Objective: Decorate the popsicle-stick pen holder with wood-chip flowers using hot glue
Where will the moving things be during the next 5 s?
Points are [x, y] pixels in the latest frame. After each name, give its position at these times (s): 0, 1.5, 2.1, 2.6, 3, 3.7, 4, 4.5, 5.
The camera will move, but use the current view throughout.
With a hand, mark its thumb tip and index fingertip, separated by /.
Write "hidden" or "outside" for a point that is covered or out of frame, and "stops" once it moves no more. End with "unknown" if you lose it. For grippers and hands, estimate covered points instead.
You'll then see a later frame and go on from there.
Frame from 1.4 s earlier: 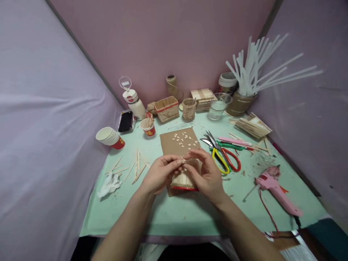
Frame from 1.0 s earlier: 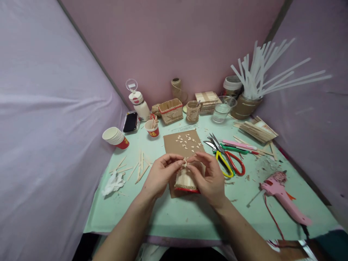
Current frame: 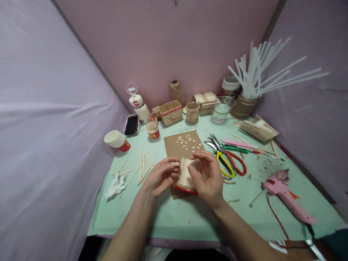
pink hot glue gun: [284, 194] [288, 186] [236, 186] [225, 185] [225, 184] [225, 184] [254, 198] [281, 187] [280, 193]
small wood-chip petal: [180, 164] [188, 160] [183, 160] [183, 162] [183, 163] [184, 163] [184, 162] [182, 160] [181, 162]
left hand: [178, 165]/[177, 161] [185, 160]/[183, 157] [181, 162]/[179, 159] [181, 163]/[181, 161] [183, 164]/[182, 161] [184, 163]/[182, 161] [184, 162]/[181, 160] [181, 161]/[178, 157] [181, 163]/[177, 157]
right hand: [190, 167]/[196, 156] [283, 188]/[287, 187] [233, 196]/[218, 191] [223, 198]/[210, 187] [223, 196]/[212, 192] [223, 198]/[213, 193] [250, 214]/[236, 202] [276, 189]/[283, 196] [188, 197]/[198, 154]

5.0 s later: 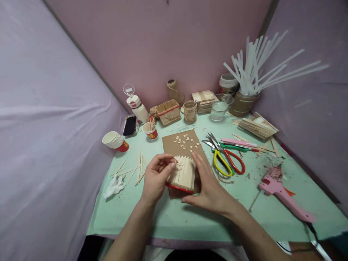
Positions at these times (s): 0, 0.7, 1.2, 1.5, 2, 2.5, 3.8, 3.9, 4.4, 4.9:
left hand: [175, 163]/[171, 157] [179, 166]/[182, 157] [176, 165]/[180, 158] [173, 169]/[181, 163] [170, 171]/[178, 164] [168, 169]/[176, 157] [184, 196]/[178, 153] [184, 195]/[178, 153] unknown
right hand: [184, 197]/[193, 154] [180, 191]/[186, 154] [179, 192]/[186, 154] [179, 191]/[186, 154] [180, 191]/[186, 154] [180, 191]/[186, 154] [184, 195]/[184, 166] [184, 195]/[184, 166] [184, 198]/[184, 164] [186, 198]/[196, 156]

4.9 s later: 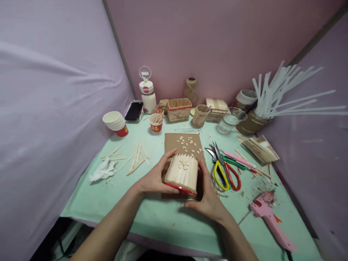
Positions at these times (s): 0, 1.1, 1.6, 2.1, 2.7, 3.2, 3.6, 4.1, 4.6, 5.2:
popsicle-stick pen holder with red base: [182, 175] [176, 175] [169, 159] [169, 161] [167, 157] [160, 156] [170, 154] [171, 151] stops
short piece of jute twine: [222, 195] [222, 195] [235, 232] outside hidden hidden hidden hidden hidden hidden
left hand: [179, 194]/[176, 150] [176, 192]/[165, 155] [177, 177]/[153, 148] [178, 180]/[153, 151] [176, 176]/[148, 147] [168, 176]/[141, 144] [175, 172]/[155, 139] [176, 170]/[157, 137] [175, 167]/[158, 136] [154, 156]/[147, 143]
right hand: [183, 201]/[201, 161] [180, 190]/[200, 166] [300, 251]/[277, 239] unknown

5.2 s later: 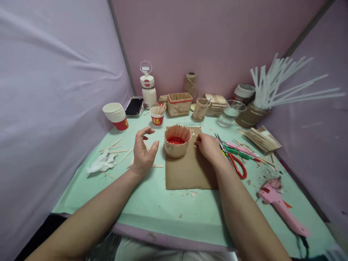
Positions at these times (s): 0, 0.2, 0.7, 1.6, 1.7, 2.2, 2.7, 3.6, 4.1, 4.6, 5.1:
small wood-chip petal: hidden [202, 141] [201, 164] [195, 167] [196, 166] [194, 164] [193, 165] [191, 161] stops
small wood-chip petal: hidden hidden hidden hidden hidden [195, 144] [194, 145] [193, 161] [193, 161] [193, 162] [198, 150]
left hand: [157, 142]/[151, 128] [175, 158]/[176, 154] [199, 161]/[201, 168] [199, 165]/[196, 171] [198, 164]/[196, 170] [197, 163]/[194, 168] [195, 164]/[192, 168] [194, 160]/[193, 163] [195, 159]/[193, 164] [195, 159]/[194, 164] [194, 158]/[191, 164]
right hand: [200, 140]/[197, 141] [203, 142]/[201, 142] [206, 164]/[201, 167] [198, 165]/[196, 168] [198, 164]/[198, 168] [205, 151]/[201, 150] [198, 144]/[195, 147] [193, 158]/[194, 164] [192, 160]/[194, 165] [193, 160]/[195, 166] [203, 150]/[199, 153]

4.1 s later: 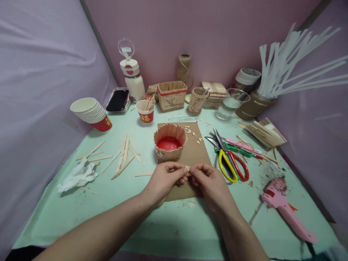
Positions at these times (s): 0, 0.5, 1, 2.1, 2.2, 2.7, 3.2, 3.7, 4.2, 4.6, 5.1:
small wood-chip petal: [189, 169] [189, 169] [195, 153] stops
small wood-chip petal: hidden hidden hidden hidden hidden hidden hidden hidden hidden [189, 128] [202, 155]
right hand: [189, 167]/[191, 172] [189, 168]/[191, 173] [200, 152]/[196, 156] [208, 135]/[205, 137] [204, 129]/[201, 131] [192, 125]/[190, 126] [191, 130]/[189, 131] [195, 127]/[191, 127] [192, 129]/[190, 130] [193, 128]/[190, 129] [206, 155]/[202, 155]

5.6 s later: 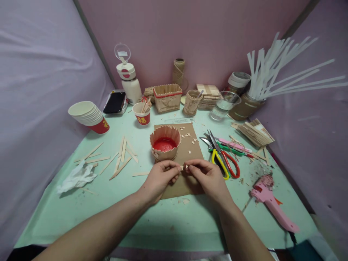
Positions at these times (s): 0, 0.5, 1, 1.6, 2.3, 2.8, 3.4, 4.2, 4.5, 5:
small wood-chip petal: [185, 167] [185, 170] [185, 171] [185, 170] [192, 147] [189, 152] stops
small wood-chip petal: hidden hidden hidden hidden hidden hidden [194, 114] [185, 172] stops
right hand: [187, 166]/[185, 165] [187, 169]/[186, 168] [185, 168]/[189, 165] [185, 168]/[189, 166] [198, 149]/[191, 150] [203, 117]/[200, 118] [195, 116]/[194, 119] [186, 169]/[188, 176] stops

